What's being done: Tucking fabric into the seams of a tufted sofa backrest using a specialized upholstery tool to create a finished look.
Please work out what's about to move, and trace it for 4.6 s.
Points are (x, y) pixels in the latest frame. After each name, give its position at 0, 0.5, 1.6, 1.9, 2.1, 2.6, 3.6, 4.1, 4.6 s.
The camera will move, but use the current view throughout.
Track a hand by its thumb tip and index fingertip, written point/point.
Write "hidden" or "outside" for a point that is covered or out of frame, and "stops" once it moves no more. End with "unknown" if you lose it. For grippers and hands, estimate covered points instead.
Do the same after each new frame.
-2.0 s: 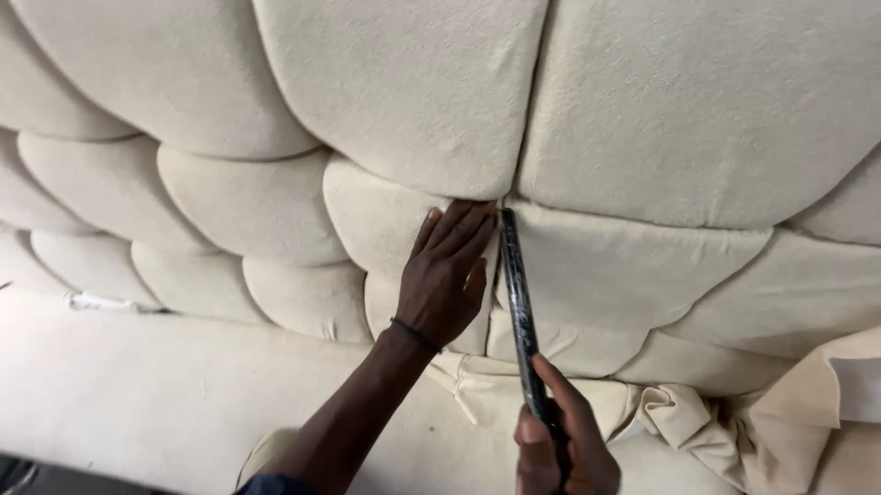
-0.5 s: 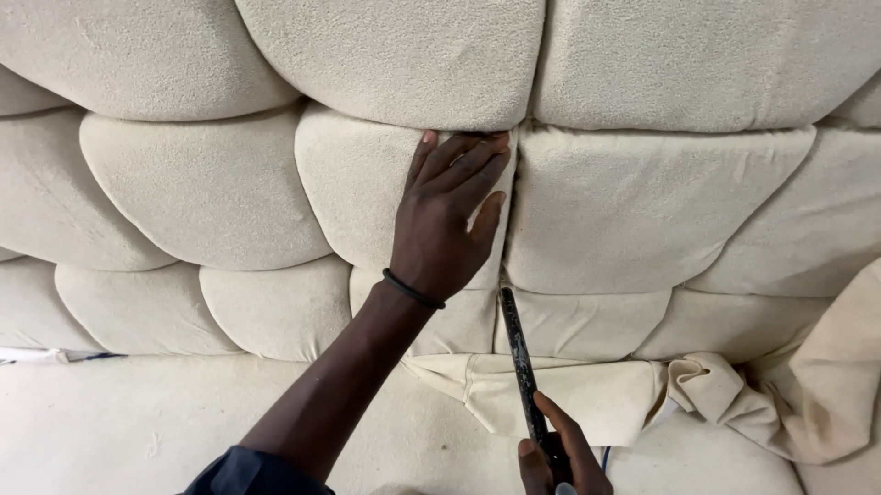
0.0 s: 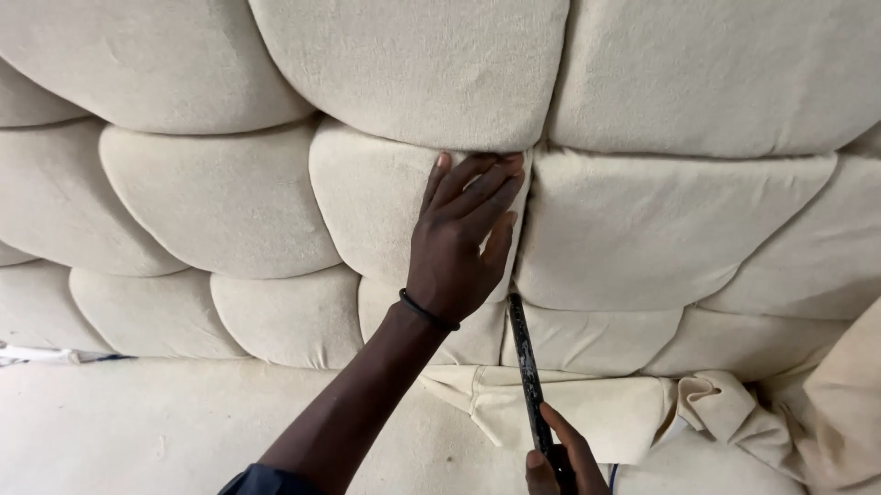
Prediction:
black metal upholstery tool with silver head: (535, 406) (580, 324) (578, 337) (565, 380) (571, 348) (588, 194) (530, 169) (535, 158) (550, 168)
left hand: (506, 215)/(524, 179) (509, 204)/(527, 173) (521, 175)/(516, 150) (540, 164)/(534, 138) (543, 138)/(543, 108) (506, 189)/(515, 162) (494, 222)/(513, 180) (482, 216)/(507, 142) (498, 237)/(519, 167)
right hand: (541, 455)/(553, 414) (557, 400)/(581, 329) (575, 424)/(601, 360) (606, 464)/(597, 425) (554, 450)/(584, 374) (621, 216)/(602, 214) (521, 218)/(525, 176) (518, 198)/(546, 174) (547, 218)/(558, 189)

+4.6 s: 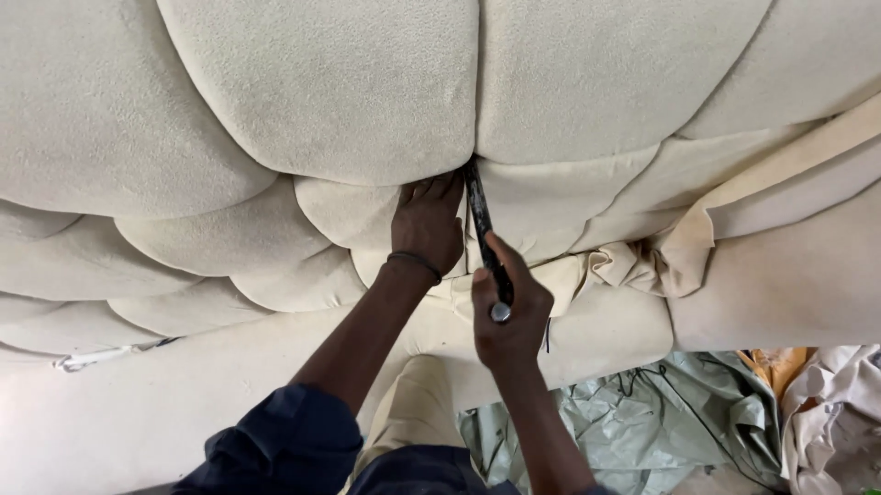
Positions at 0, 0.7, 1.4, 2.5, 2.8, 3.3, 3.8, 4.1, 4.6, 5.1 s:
black metal upholstery tool with silver head: (486, 237) (482, 230) (494, 243) (485, 215) (505, 219) (513, 229) (507, 213) (507, 225) (506, 197) (513, 187)
left hand: (457, 228)/(462, 174) (454, 236)/(459, 180) (460, 233)/(462, 179) (474, 240)/(467, 183) (472, 228)/(461, 171) (466, 218)/(472, 172) (470, 222)/(478, 168) (467, 228)/(470, 197) (481, 234)/(493, 179) (471, 245)/(470, 181)
right hand: (489, 276)/(492, 244) (485, 272)/(491, 240) (495, 285)/(503, 249) (488, 242)/(493, 218) (511, 252)/(506, 225) (515, 260)/(520, 228) (497, 252)/(505, 207) (501, 258)/(512, 232) (504, 221)/(515, 191) (509, 208)/(514, 187)

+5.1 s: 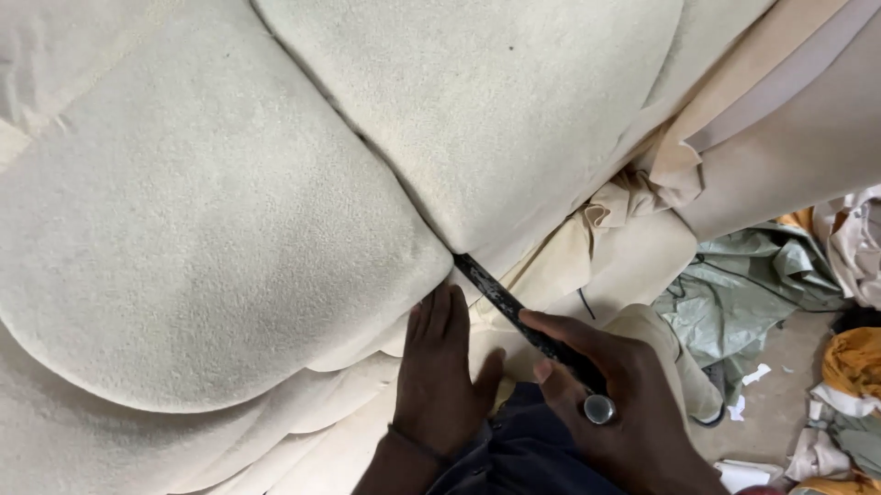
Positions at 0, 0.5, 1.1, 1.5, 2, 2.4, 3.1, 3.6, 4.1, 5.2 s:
black metal upholstery tool with silver head: (523, 320) (520, 291) (527, 326) (574, 363) (551, 326) (536, 321) (489, 358) (515, 402) (571, 421) (574, 309)
left hand: (499, 348)/(461, 285) (505, 313)/(464, 254) (459, 357)/(455, 292) (467, 290)/(380, 201) (527, 312)/(418, 242) (515, 300)/(451, 250) (495, 313)/(442, 249) (507, 340)/(441, 260) unknown
right hand: (536, 357)/(520, 311) (527, 321)/(503, 291) (540, 348)/(513, 319) (546, 371)/(521, 362) (552, 321)/(530, 312) (555, 328)/(527, 302) (489, 394)/(485, 351) (543, 454)/(526, 412) (608, 468)/(580, 414) (622, 358)/(591, 309)

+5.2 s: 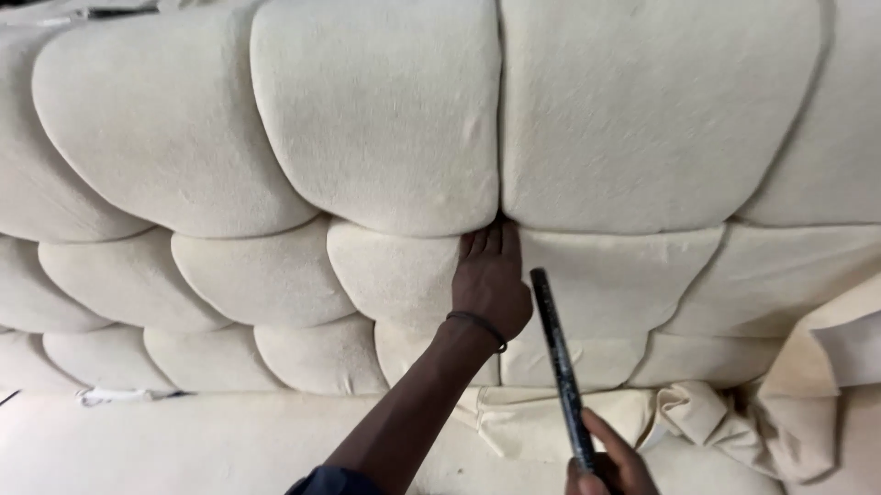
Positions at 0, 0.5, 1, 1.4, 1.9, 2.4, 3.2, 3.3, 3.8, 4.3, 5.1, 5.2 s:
black metal upholstery tool with silver head: (566, 385) (534, 371) (493, 295) (490, 227) (491, 234) (494, 289) (496, 271) (494, 271) (496, 268) (493, 209) (497, 269) (496, 266)
left hand: (508, 285)/(509, 223) (487, 259)/(512, 223) (503, 278)/(528, 307) (503, 233)/(525, 260) (508, 238)/(521, 270) (505, 230)/(522, 243) (504, 208)/(504, 236) (493, 204)/(507, 232) (495, 217)/(503, 220) (497, 214)/(522, 240) (498, 217)/(519, 247) (499, 219)/(520, 249)
right hand: (583, 474)/(585, 411) (542, 415)/(550, 373) (496, 334)/(501, 300) (487, 270)/(496, 254) (461, 291)/(498, 265) (476, 311)/(490, 263) (478, 269)/(500, 241) (479, 272)/(491, 247) (493, 292)/(502, 260) (497, 277)/(509, 253) (471, 260)/(494, 243) (470, 258)/(488, 240)

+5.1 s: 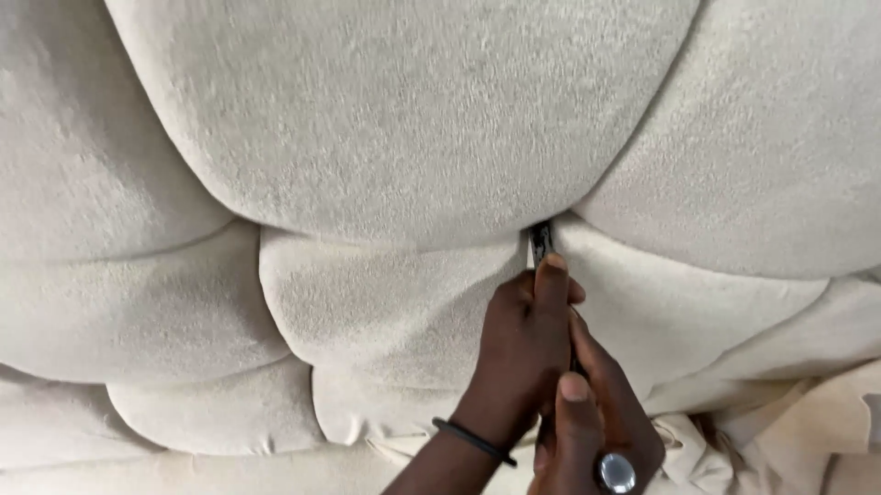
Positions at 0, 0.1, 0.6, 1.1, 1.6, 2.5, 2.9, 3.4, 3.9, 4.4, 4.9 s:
black metal upholstery tool with silver head: (570, 351) (567, 346) (551, 343) (559, 349) (565, 339) (572, 351) (564, 351) (574, 340) (589, 331) (546, 331) (563, 331)
left hand: (552, 254)/(579, 302) (552, 256)/(578, 303) (536, 337)/(569, 333) (390, 329)/(377, 271) (496, 330)/(476, 251) (520, 311)/(539, 232) (422, 345)/(425, 269) (399, 338)/(398, 252) (503, 358)/(501, 246) (552, 366)/(534, 262) (533, 394)/(512, 314)
right hand: (576, 368)/(564, 306) (574, 364)/(556, 300) (561, 385)/(546, 329) (607, 362)/(594, 325) (590, 393)/(595, 335) (584, 394)/(572, 332) (585, 378)/(568, 333) (607, 390)/(590, 319) (599, 377)/(597, 320) (560, 363)/(560, 310) (565, 372)/(555, 311)

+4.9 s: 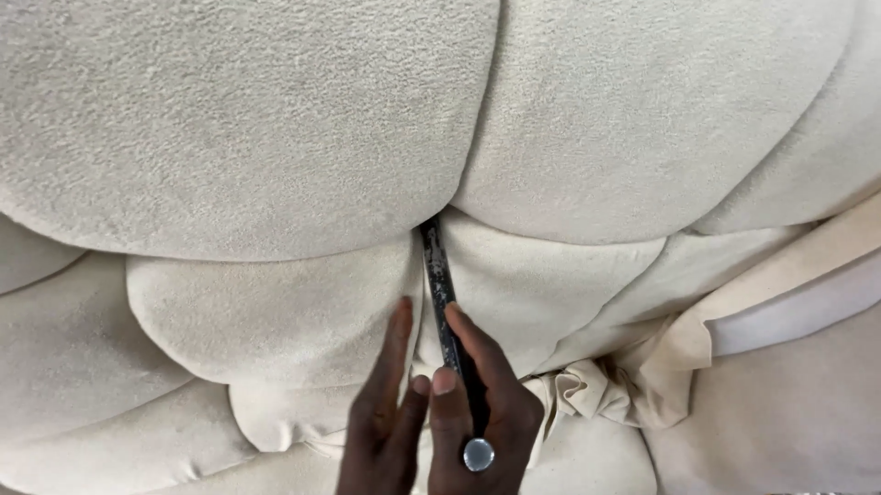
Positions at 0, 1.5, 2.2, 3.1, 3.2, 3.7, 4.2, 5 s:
black metal upholstery tool with silver head: (449, 327) (466, 335) (469, 330) (461, 333) (460, 338) (477, 334) (470, 321) (457, 326)
left hand: (433, 386)/(415, 312) (489, 344)/(437, 340) (486, 380)/(417, 336) (458, 372)/(422, 337) (433, 358)/(424, 313) (462, 271)/(449, 219) (452, 287)/(438, 239) (439, 307)/(423, 238)
right hand: (446, 368)/(445, 308) (480, 371)/(468, 313) (497, 376)/(477, 315) (478, 372)/(475, 316) (477, 370)/(471, 315) (483, 366)/(471, 307) (479, 364)/(476, 306) (449, 358)/(458, 306)

